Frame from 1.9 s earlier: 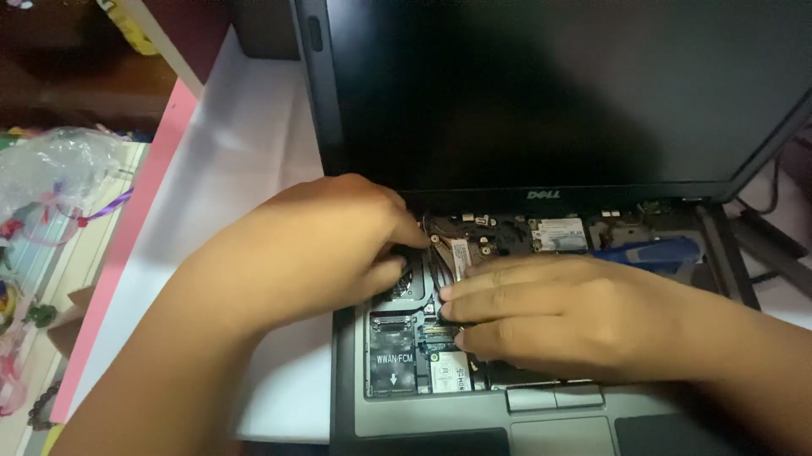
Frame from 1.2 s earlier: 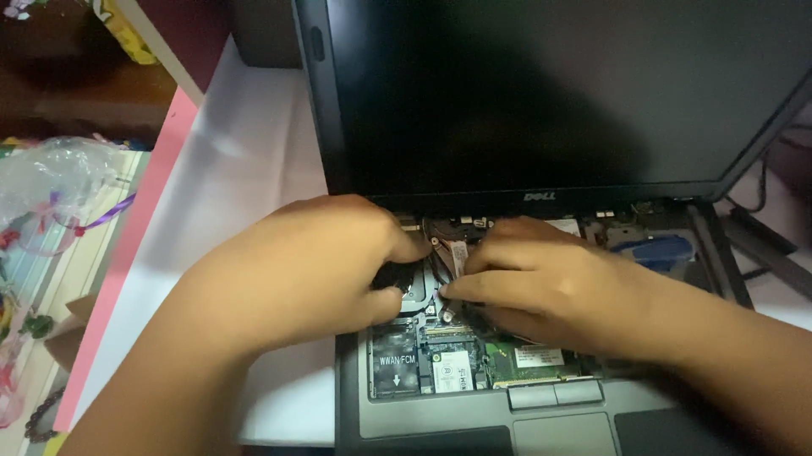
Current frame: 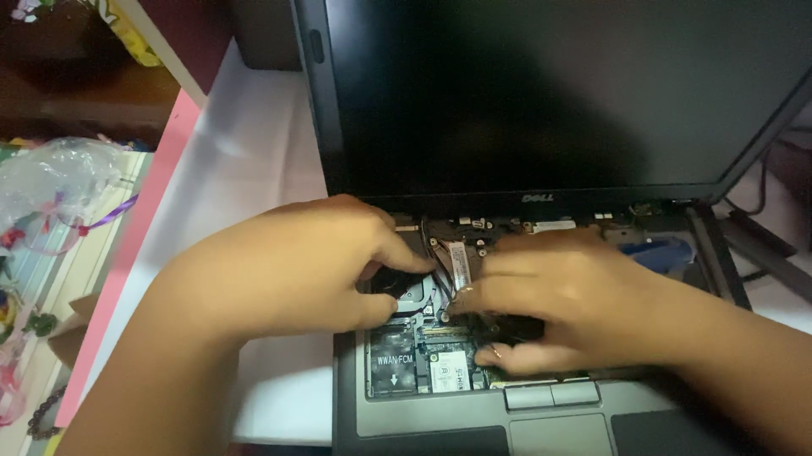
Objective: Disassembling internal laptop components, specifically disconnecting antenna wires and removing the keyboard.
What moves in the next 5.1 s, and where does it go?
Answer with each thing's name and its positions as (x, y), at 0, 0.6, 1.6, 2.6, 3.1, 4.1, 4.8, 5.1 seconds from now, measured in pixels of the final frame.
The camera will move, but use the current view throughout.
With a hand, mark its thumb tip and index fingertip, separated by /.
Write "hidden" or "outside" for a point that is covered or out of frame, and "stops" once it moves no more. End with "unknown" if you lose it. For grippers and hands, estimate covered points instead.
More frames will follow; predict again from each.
bundle of thin antenna wires: (443, 275) (453, 287) (448, 281) (442, 293) (439, 294) (433, 292) stops
left hand: (374, 301)/(423, 307) (382, 313)/(435, 292) (385, 308)/(430, 295) (386, 299)/(405, 310) (381, 288)/(450, 287) (373, 275)/(394, 291) (400, 252)/(397, 263) (380, 259)/(391, 272)
right hand: (479, 358)/(455, 311) (512, 258)/(523, 262) (488, 352)/(489, 331) (481, 359)/(450, 340) (476, 336)/(429, 316) (457, 340)/(449, 320) (464, 332)/(449, 328) (463, 329)/(449, 322)

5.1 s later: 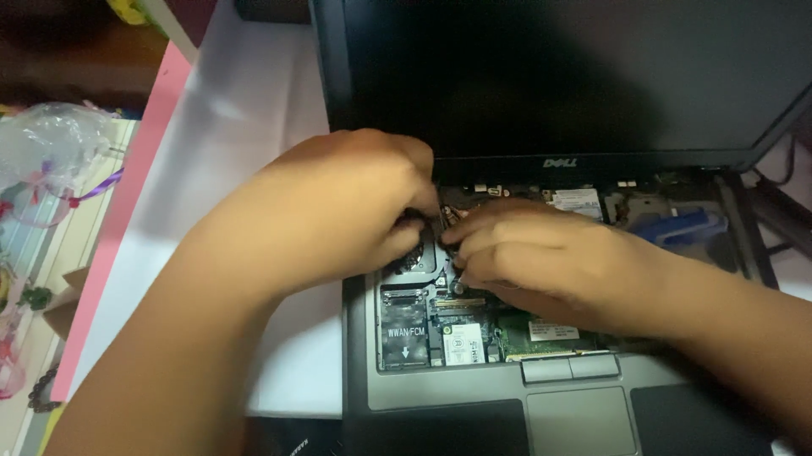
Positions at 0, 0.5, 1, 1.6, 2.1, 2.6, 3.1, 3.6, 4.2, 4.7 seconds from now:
bundle of thin antenna wires: (448, 251) (452, 250) (448, 249) (452, 247) (446, 251) (449, 229) (448, 234) (449, 244) (447, 248) (448, 251)
left hand: (391, 222)/(402, 236) (385, 247)/(395, 259) (380, 226)/(410, 236) (381, 232)/(425, 246) (396, 243)/(403, 232) (394, 280)/(423, 246) (371, 263)/(432, 232) (382, 273)/(454, 235) (381, 289)/(434, 267) (387, 292)/(432, 272)
right hand: (482, 294)/(467, 286) (482, 285)/(469, 277) (483, 294)/(471, 282) (506, 278)/(499, 282) (477, 305)/(464, 292) (473, 294)/(469, 293) (472, 300)/(456, 272) (467, 308)/(459, 295) (453, 318)/(448, 307) (463, 341)/(450, 327)

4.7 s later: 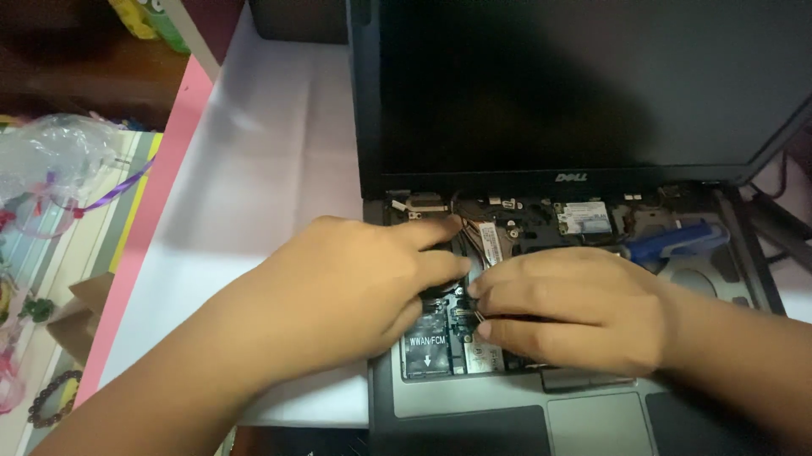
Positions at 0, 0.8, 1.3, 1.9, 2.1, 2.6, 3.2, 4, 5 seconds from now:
left hand: (410, 298)/(452, 278) (420, 301)/(443, 285) (400, 285)/(436, 259) (413, 281)/(430, 279) (470, 345)/(431, 296) (431, 295)/(402, 308) (416, 293)/(399, 306) (422, 323)/(406, 326) (427, 312)/(412, 320)
right hand: (493, 343)/(480, 331) (490, 344)/(461, 332) (502, 295)/(473, 272) (503, 283)/(470, 274) (499, 293)/(463, 276) (498, 295)/(466, 272) (504, 287)/(469, 275) (525, 281)/(471, 279) (532, 281)/(473, 284)

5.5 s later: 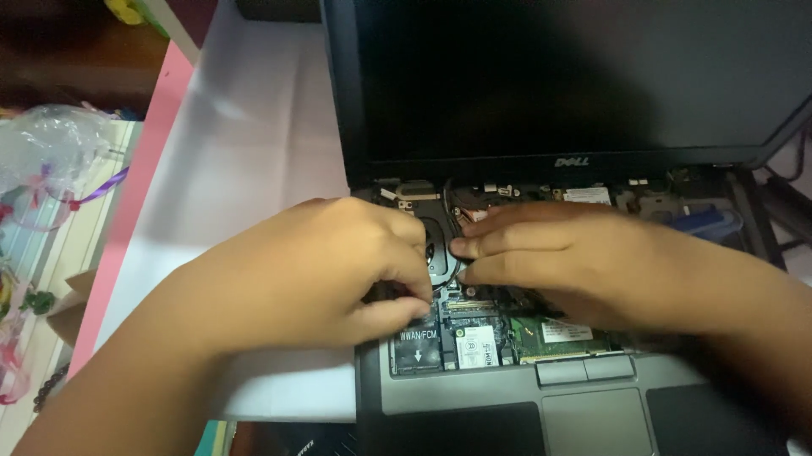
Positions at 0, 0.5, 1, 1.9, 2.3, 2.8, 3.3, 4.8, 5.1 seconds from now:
left hand: (418, 310)/(407, 319) (417, 311)/(417, 320) (418, 323)/(396, 324) (411, 316)/(423, 328) (384, 312)/(429, 326) (416, 311)/(411, 328) (436, 325)/(439, 339) (444, 326)/(434, 339) (442, 330)/(456, 342)
right hand: (538, 283)/(465, 275) (538, 272)/(497, 268) (531, 293)/(492, 277) (519, 318)/(492, 308) (516, 315)/(490, 304) (512, 310)/(480, 299) (518, 311)/(485, 300) (537, 326)/(482, 338) (528, 337)/(467, 340)

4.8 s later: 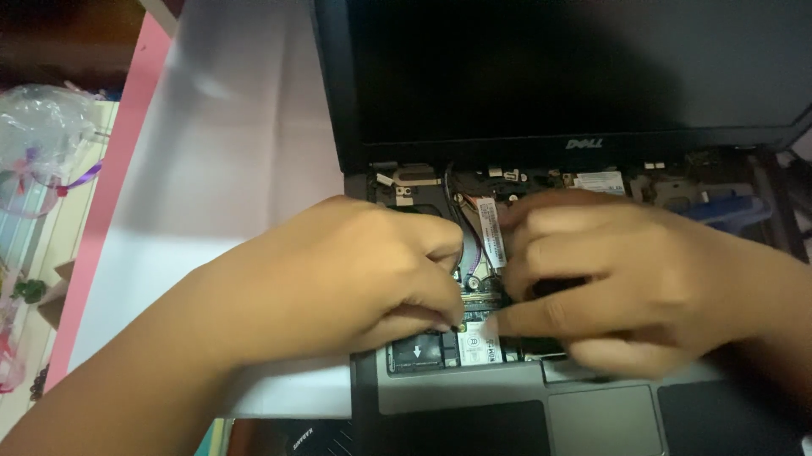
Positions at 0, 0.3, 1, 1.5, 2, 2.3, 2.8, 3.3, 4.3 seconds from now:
left hand: (443, 320)/(433, 334) (442, 324)/(456, 336) (433, 323)/(445, 335) (417, 325)/(417, 337) (419, 311)/(419, 323) (412, 299)/(398, 318) (427, 315)/(393, 297) (422, 323)/(390, 302) (409, 320)/(399, 328)
right hand: (547, 324)/(485, 334) (537, 336)/(469, 337) (527, 328)/(464, 335) (536, 306)/(486, 325) (543, 298)/(485, 320) (538, 317)/(485, 320) (531, 322)/(481, 323) (521, 337)/(442, 324) (530, 327)/(456, 314)

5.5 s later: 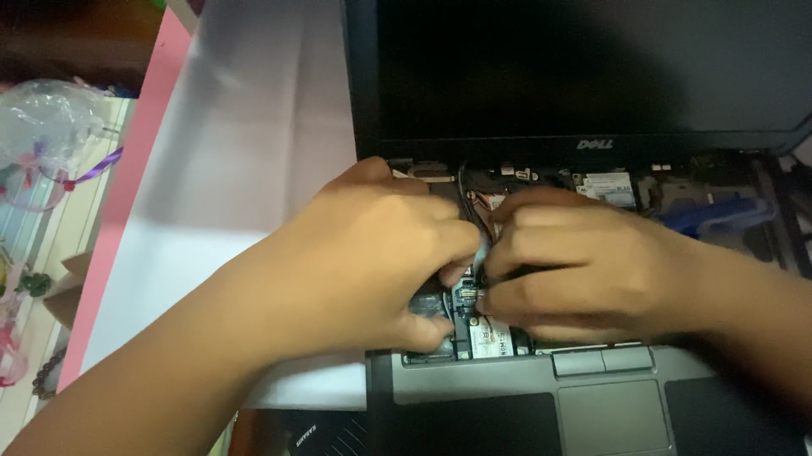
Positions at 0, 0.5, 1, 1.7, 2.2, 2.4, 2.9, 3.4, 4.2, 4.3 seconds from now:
left hand: (438, 328)/(435, 281) (433, 316)/(422, 312) (418, 311)/(433, 312) (441, 314)/(439, 313) (463, 320)/(456, 323) (458, 316)/(442, 320) (457, 309)/(446, 320) (440, 326)/(444, 319) (434, 314)/(430, 321) (434, 314)/(430, 325)
right hand: (508, 321)/(486, 315) (506, 306)/(487, 296) (509, 306)/(499, 293) (515, 306)/(500, 288) (515, 308)/(498, 290) (514, 307)/(501, 291) (514, 308)/(497, 291) (514, 308)/(498, 287) (519, 321)/(497, 286) (520, 323)/(496, 287)

